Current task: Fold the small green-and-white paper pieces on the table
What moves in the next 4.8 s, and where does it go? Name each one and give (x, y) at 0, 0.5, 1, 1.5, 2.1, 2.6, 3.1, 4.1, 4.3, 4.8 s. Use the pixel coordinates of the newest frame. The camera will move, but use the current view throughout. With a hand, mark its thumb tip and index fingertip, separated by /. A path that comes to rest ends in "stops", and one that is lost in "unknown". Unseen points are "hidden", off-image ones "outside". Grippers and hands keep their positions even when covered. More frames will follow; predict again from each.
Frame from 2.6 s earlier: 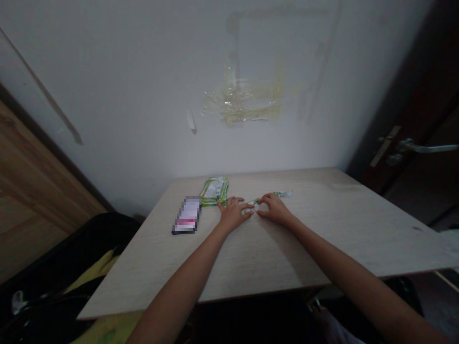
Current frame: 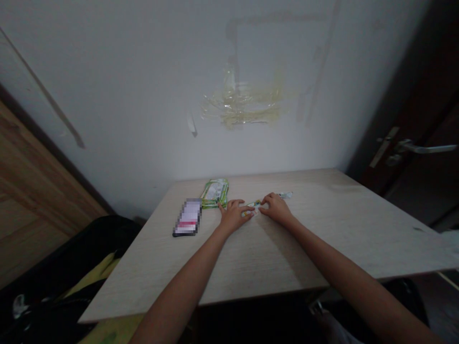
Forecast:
right hand: (261, 208)/(262, 205) (260, 212)/(262, 205) (261, 211)/(261, 207) (263, 210)/(261, 209) (264, 204)/(262, 203) (261, 210)/(257, 209) (260, 212)/(256, 212) (258, 214)/(256, 215) (259, 214)/(258, 216) (260, 213)/(256, 212)

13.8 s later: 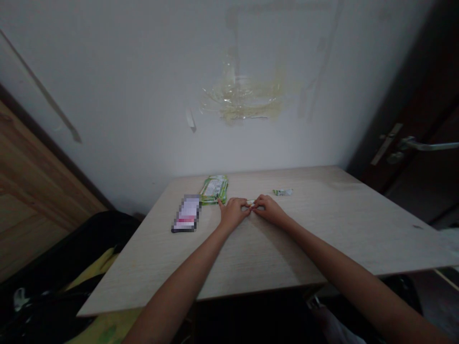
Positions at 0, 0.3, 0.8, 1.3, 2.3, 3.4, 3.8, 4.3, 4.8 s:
left hand: (251, 208)/(250, 207) (251, 208)/(250, 208) (250, 208)/(249, 208) (249, 208)/(246, 205) (243, 206)/(242, 205) (240, 205)/(243, 200) (246, 208)/(246, 206) (250, 210)/(251, 204) (252, 212)/(253, 208)
right hand: (254, 210)/(252, 210) (253, 210)/(252, 210) (254, 210)/(251, 208) (253, 211)/(252, 208) (255, 211)/(252, 208) (255, 210)/(254, 208) (259, 207)/(254, 207) (258, 207)/(254, 206) (260, 204)/(260, 203)

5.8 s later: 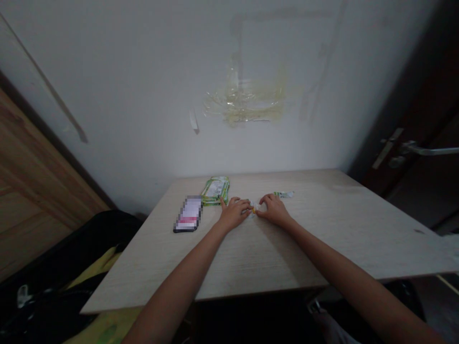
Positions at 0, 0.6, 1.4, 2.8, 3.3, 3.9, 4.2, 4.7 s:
right hand: (257, 211)/(261, 204) (255, 215)/(259, 204) (261, 205)/(259, 204) (259, 209)/(256, 204) (260, 212)/(254, 212) stops

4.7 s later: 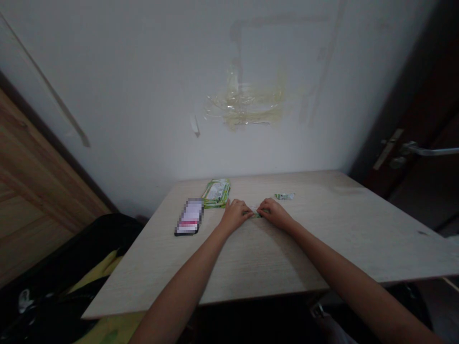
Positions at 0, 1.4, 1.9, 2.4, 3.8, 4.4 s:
right hand: (258, 212)/(257, 214) (258, 209)/(258, 208) (257, 211)/(258, 209) (256, 212)/(257, 208) (269, 212)/(259, 208) (262, 211)/(261, 207)

